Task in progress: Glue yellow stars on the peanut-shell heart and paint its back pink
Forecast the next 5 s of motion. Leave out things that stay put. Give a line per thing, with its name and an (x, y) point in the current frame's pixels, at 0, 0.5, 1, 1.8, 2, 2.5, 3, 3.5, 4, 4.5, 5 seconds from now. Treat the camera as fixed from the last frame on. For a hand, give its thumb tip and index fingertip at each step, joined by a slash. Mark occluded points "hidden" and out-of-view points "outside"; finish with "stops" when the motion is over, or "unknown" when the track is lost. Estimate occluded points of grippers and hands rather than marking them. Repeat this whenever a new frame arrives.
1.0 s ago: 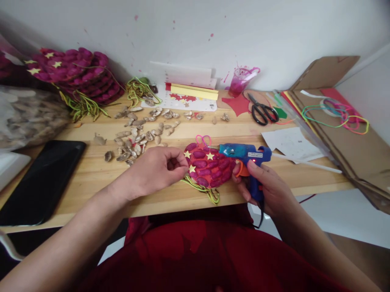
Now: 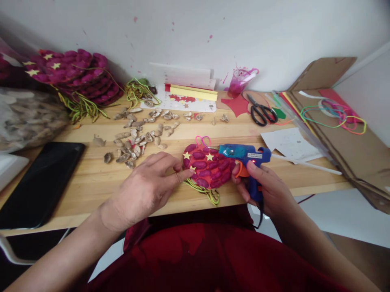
blue hot glue gun: (248, 158) (248, 159) (248, 159) (258, 158) (259, 157) (258, 157) (259, 156) stops
left hand: (178, 176)/(195, 174) (177, 174)/(194, 175) (177, 174)/(194, 173) (174, 101)/(175, 104) (180, 102)/(178, 103) (177, 100)/(177, 104) (167, 94)/(172, 97) (189, 101)/(198, 104) (197, 103)/(199, 107) (202, 103)/(197, 111) (192, 93)/(193, 97)
right hand: (245, 161)/(237, 177) (245, 161)/(237, 176) (244, 161)/(236, 175) (254, 160)/(242, 170) (256, 158)/(243, 172) (255, 159)/(242, 173) (255, 157)/(243, 172) (255, 156)/(241, 171) (256, 157)/(241, 171) (255, 157)/(243, 173) (254, 157)/(244, 171)

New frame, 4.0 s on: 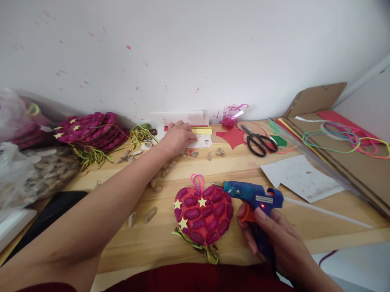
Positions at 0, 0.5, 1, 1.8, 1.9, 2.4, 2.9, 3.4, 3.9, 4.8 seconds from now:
blue hot glue gun: (257, 201) (257, 201) (258, 201) (257, 201) (257, 202) (257, 202) (257, 201) (256, 201) (223, 133) (210, 141)
left hand: (192, 139)/(196, 142) (197, 139)/(193, 146) (187, 132)/(189, 134) (163, 139)/(166, 140) (164, 139)/(169, 138) (167, 138)/(165, 141) (165, 137)/(164, 138) (173, 136)/(168, 140) (188, 159)/(184, 162) (190, 167)/(188, 171)
right hand: (252, 205)/(241, 218) (251, 205)/(244, 220) (249, 205)/(243, 218) (248, 204)/(245, 221) (249, 204)/(245, 224) (249, 204)/(244, 223) (249, 204)/(244, 221) (250, 206)/(242, 217) (202, 154)/(211, 147) (191, 160)/(199, 157)

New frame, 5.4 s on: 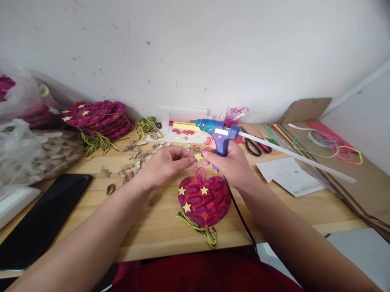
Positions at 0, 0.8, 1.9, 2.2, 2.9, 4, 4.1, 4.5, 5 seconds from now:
blue hot glue gun: (219, 135) (223, 134) (229, 133) (230, 133) (241, 171) (252, 219) stops
yellow star: (199, 156) (203, 154) (209, 151) (207, 154) (195, 178) (198, 190) (198, 190) (197, 191) (198, 193)
left hand: (196, 159)/(193, 163) (195, 158)/(191, 160) (173, 130)/(171, 130) (203, 156)/(200, 155) (192, 181)/(190, 182) (191, 190)/(192, 192) stops
right hand: (202, 151)/(206, 149) (206, 149)/(210, 145) (212, 145)/(216, 143) (210, 149)/(214, 144) (222, 180)/(224, 193) (241, 230)/(257, 250) (241, 230)/(255, 249) (238, 228)/(251, 247) (241, 228)/(257, 251)

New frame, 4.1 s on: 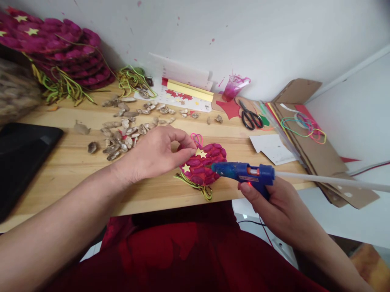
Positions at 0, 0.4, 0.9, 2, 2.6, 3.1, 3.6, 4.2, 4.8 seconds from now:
blue hot glue gun: (248, 176) (246, 175) (248, 176) (246, 175) (245, 177) (260, 172) (262, 175) stops
yellow star: (199, 152) (198, 152) (198, 155) (198, 157) (198, 160) (203, 163) (204, 171) stops
left hand: (192, 151)/(192, 155) (193, 150)/(191, 155) (192, 153)/(191, 157) (194, 155)/(191, 159) (193, 157)/(192, 162) (200, 161)/(197, 165) (198, 166)/(196, 172) (196, 164)/(194, 169) (188, 178)/(204, 172)
right hand: (239, 184)/(246, 198) (237, 183)/(243, 197) (239, 182)/(248, 199) (238, 182)/(249, 200) (238, 185)/(257, 202) (257, 174)/(249, 190) (263, 178)/(248, 187) (262, 179)/(252, 192) (263, 176)/(248, 183)

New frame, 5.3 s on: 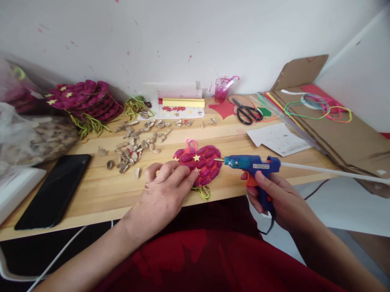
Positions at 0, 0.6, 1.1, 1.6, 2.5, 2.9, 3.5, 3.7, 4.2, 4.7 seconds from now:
blue hot glue gun: (255, 168) (259, 166) (289, 152) (317, 139) (300, 137) (297, 137) (294, 139) stops
pink peanut-shell heart: (198, 165) (198, 165) (198, 165) (198, 165) (198, 165) (198, 165) (198, 165) (198, 165) (198, 165) (194, 153)
yellow star: (181, 173) (181, 173) (181, 173) (181, 173) (181, 173) (181, 173) (181, 173) (181, 173) (181, 173) (171, 158)
yellow star: (197, 171) (197, 171) (197, 171) (197, 171) (197, 171) (197, 171) (197, 171) (197, 171) (197, 171) (190, 159)
left hand: (182, 183)/(197, 172) (183, 184)/(197, 172) (178, 187)/(197, 171) (164, 195)/(177, 182) (165, 190)/(176, 183) (166, 189)/(176, 183) (167, 190)/(178, 182) (165, 187)/(171, 173) (167, 180)/(166, 157) (166, 163)/(158, 140)
right hand: (252, 171)/(246, 181) (256, 168)/(243, 173) (270, 183)/(261, 165) (282, 176)/(278, 161) (308, 146)/(295, 129) (307, 146)/(293, 129) (306, 151)/(297, 130) (289, 149)/(285, 133) (218, 167)/(215, 153) (216, 152)/(215, 149)

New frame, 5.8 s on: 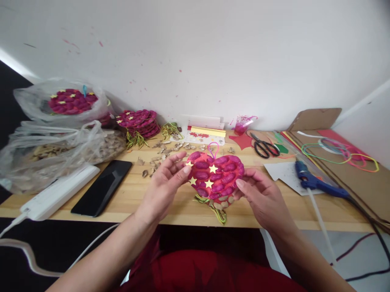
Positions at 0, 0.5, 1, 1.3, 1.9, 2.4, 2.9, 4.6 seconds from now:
pink peanut-shell heart: (214, 175) (212, 179) (207, 184) (207, 185) (207, 179) (209, 173) (212, 165) (66, 102)
yellow star: (193, 181) (190, 187) hidden hidden hidden (187, 177) (190, 167) (40, 111)
yellow star: (209, 184) (206, 189) (200, 195) (200, 195) (202, 188) (203, 180) (205, 173) (61, 110)
left hand: (192, 167)/(186, 153) (191, 168)/(183, 153) (205, 179)/(189, 149) (204, 176)/(190, 149) (200, 167)/(192, 151) (208, 179)/(197, 158) (212, 184)/(205, 168) (75, 123)/(67, 127)
right hand: (235, 180)/(236, 177) (233, 184)/(235, 183) (227, 192)/(230, 192) (227, 192)/(230, 192) (228, 184)/(230, 182) (229, 180)/(232, 178) (230, 174)/(233, 172) unknown

